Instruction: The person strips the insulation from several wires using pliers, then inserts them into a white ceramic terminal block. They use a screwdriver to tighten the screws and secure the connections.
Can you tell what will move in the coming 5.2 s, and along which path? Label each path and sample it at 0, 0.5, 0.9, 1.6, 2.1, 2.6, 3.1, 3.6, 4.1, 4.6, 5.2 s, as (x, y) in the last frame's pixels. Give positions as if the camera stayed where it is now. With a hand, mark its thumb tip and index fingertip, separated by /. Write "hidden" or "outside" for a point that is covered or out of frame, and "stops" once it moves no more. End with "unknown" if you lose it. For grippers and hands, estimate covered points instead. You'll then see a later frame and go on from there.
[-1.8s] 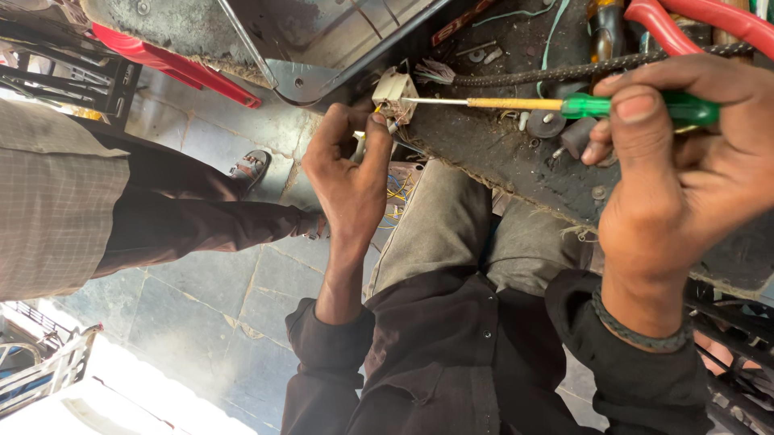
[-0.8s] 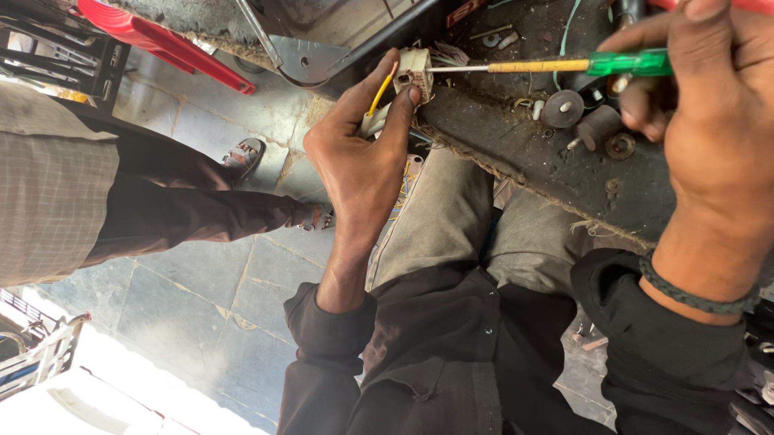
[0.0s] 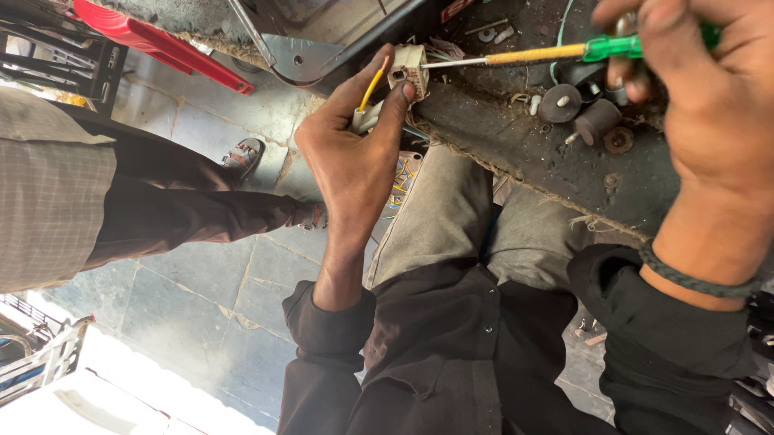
green-handled screwdriver: (595, 50) (595, 52) (602, 41) (597, 51) (747, 10) (452, 98) (469, 64) (463, 63) (453, 69) (445, 79) (444, 86)
yellow wire: (373, 86) (370, 84) (369, 87) (366, 90) (367, 89) (366, 88) (363, 97) (386, 86) (386, 87) stops
left hand: (406, 89)/(384, 49) (405, 86)/(382, 48) (407, 88)/(383, 50) (404, 89)/(381, 49) (403, 89)/(382, 51) (404, 88)/(384, 48) (375, 91)/(367, 72) (386, 96)/(374, 105) (387, 99)/(371, 110) (392, 99)/(380, 105) (393, 100)/(380, 109)
right hand: (654, 9)/(621, 39) (632, 17)/(621, 51) (658, 15)/(632, 37) (661, 16)/(624, 39) (705, 1)/outside (422, 125)/(413, 42) (413, 82)/(396, 19) (414, 91)/(412, 40) (427, 78)/(409, 40) (446, 73)/(408, 49) (439, 82)/(405, 51)

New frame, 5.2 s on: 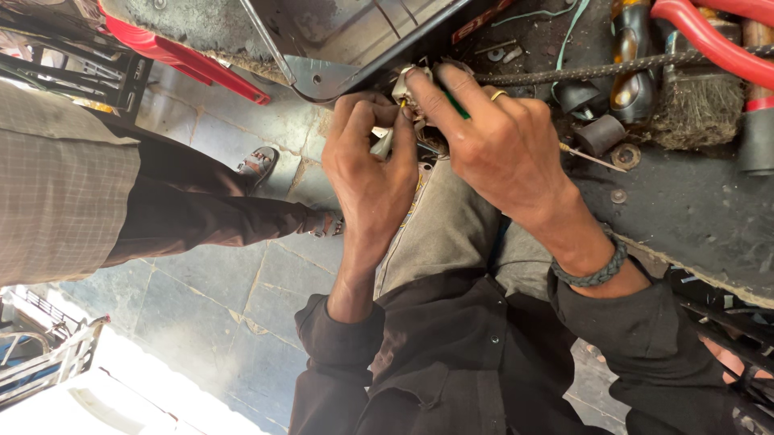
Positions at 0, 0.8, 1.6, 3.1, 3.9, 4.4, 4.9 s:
green-handled screwdriver: (453, 101) (461, 103) (575, 162) (635, 203) (608, 144) (623, 104) (626, 102)
white ceramic terminal block: (406, 88) (410, 89) (415, 99) (425, 98) (431, 89) (429, 91) (433, 84)
yellow wire: (402, 105) hidden hidden (413, 114) (415, 120) (416, 124) (424, 115)
left hand: (404, 113)/(391, 121) (407, 114)/(397, 120) (411, 123)/(402, 128) (416, 119)/(410, 123) (418, 132)/(424, 117) (413, 128)/(417, 109) (414, 123)/(415, 104)
right hand: (448, 98)/(417, 68) (440, 104)/(422, 75) (438, 107)/(433, 88) (639, 129)/(632, 115) (441, 135)/(452, 123) (462, 130)/(445, 107) (465, 118)/(454, 97)

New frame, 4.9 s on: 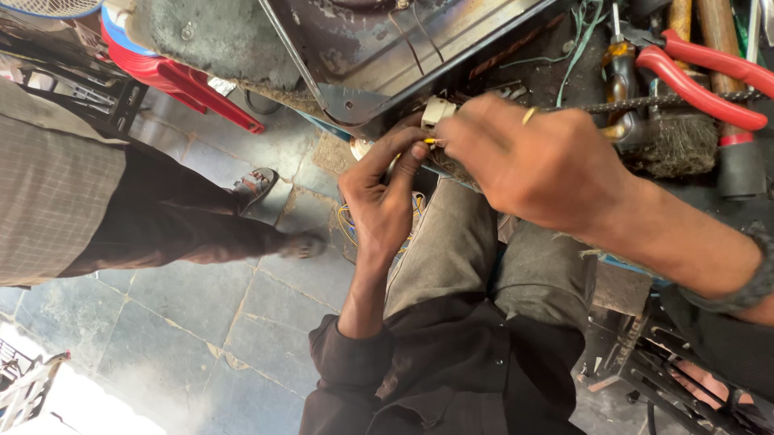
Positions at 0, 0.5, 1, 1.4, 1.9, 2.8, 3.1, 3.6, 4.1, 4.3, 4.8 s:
green-handled screwdriver: (611, 133) (492, 112) (494, 111) (502, 98) (500, 103) (503, 105) (502, 105) (498, 109) (493, 102) (489, 103) (482, 117)
yellow wire: (429, 141) (426, 133) (419, 136) (427, 131) (424, 142) (421, 150) (421, 149) (422, 152) (424, 138) (424, 152) (417, 161)
blue wire with white sleeve: hidden hidden (432, 154) (442, 148) (443, 143) (446, 139) (445, 139) (444, 141) (444, 141) (441, 144) (436, 150)
left hand: (420, 148)/(422, 131) (420, 142)/(418, 131) (414, 147)/(414, 153) (422, 142)/(424, 148) (431, 139)/(425, 147) (434, 131)/(423, 141) (435, 126)/(424, 127) (438, 127)/(428, 137) (429, 134)/(422, 144) (434, 138)/(425, 148) (427, 140)/(417, 152)
right hand: (470, 144)/(460, 125) (454, 119)/(460, 113) (458, 123)/(453, 101) (458, 118)/(453, 110) (447, 121)/(452, 104) (457, 128)/(465, 109) (455, 127)/(467, 109) (458, 135)/(465, 109) (454, 130)/(463, 107) (454, 132)/(457, 112) (453, 147)/(464, 125)

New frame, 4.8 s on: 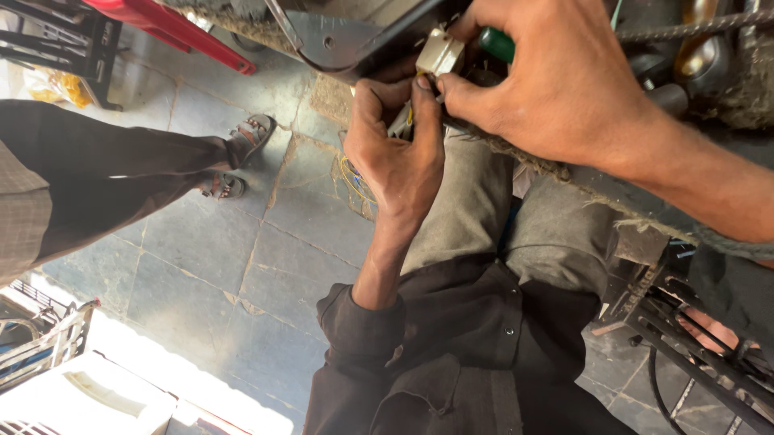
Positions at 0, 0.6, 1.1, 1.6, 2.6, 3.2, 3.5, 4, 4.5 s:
green-handled screwdriver: (497, 46) (504, 45) outside (651, 77) (622, 107) (623, 99) (615, 109) (619, 118) (610, 122)
white ceramic terminal block: (440, 54) (423, 72) (427, 30) (425, 44) (433, 49) (435, 50) (436, 53) stops
blue wire with white sleeve: (435, 94) (427, 103) (429, 74) (426, 84) (436, 92) stops
left hand: (423, 82)/(411, 99) (403, 90)/(397, 106) (400, 51)/(401, 70) (398, 63)/(401, 82) (414, 77)/(409, 92) stops
right hand: (458, 90)/(473, 59) (487, 59)/(484, 9) outside (641, 85)/outside (571, 110)/outside (561, 105)/outside (561, 117)/outside (587, 114)/(756, 68) (587, 114)/(723, 88)

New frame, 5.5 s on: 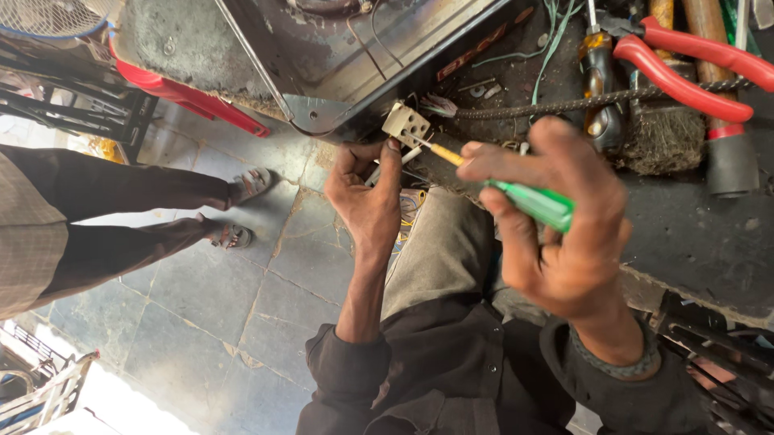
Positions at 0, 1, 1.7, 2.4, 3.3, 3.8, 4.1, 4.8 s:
green-handled screwdriver: (498, 184) (471, 178) (472, 168) (491, 178) (470, 178) (592, 106) (608, 82) (646, 21)
white ceramic terminal block: (406, 124) (404, 125) (402, 132) (402, 133) (407, 142) (399, 142) (390, 148) (396, 129)
blue wire with white sleeve: (410, 155) (410, 157) (408, 162) (409, 165) (413, 171) (407, 171) (398, 173) (395, 168)
left hand: (390, 146)/(387, 156) (393, 149)/(381, 128) (391, 150)/(377, 127) (392, 153)/(378, 128) (396, 156)/(382, 130) (389, 166)/(382, 160) (378, 167)/(375, 160) (369, 172)/(383, 148)
right hand: (482, 175)/(553, 117) (531, 202)/(516, 159) (535, 192)/(494, 156) (497, 193)/(499, 177) (529, 213)/(501, 174) (590, 205)/(568, 164) (612, 161)/(595, 129) (481, 232)/(485, 207)

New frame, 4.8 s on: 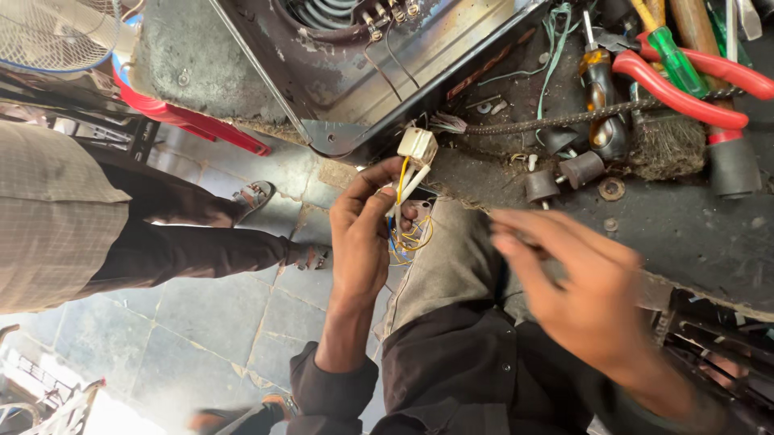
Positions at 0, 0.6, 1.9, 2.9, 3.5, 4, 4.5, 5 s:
yellow wire: (403, 179) (408, 185) (387, 187) (389, 178) (386, 193) stops
blue wire with white sleeve: (415, 182) (425, 191) (434, 215) (397, 250) (410, 229) (404, 241) (432, 235) (446, 246)
left hand: (391, 186)/(403, 164) (400, 193)/(396, 166) (385, 235)/(387, 228) (386, 194)/(383, 179) (372, 213)/(368, 194) (389, 241)/(391, 237) (415, 248)/(416, 234) (437, 254)/(433, 240)
right hand: (506, 240)/(508, 217) (421, 200)/(415, 205) (438, 215)/(431, 209) (394, 264)/(393, 257) (408, 242)/(404, 234) (410, 252)/(406, 226) (451, 227)/(446, 222) (460, 231)/(453, 234)

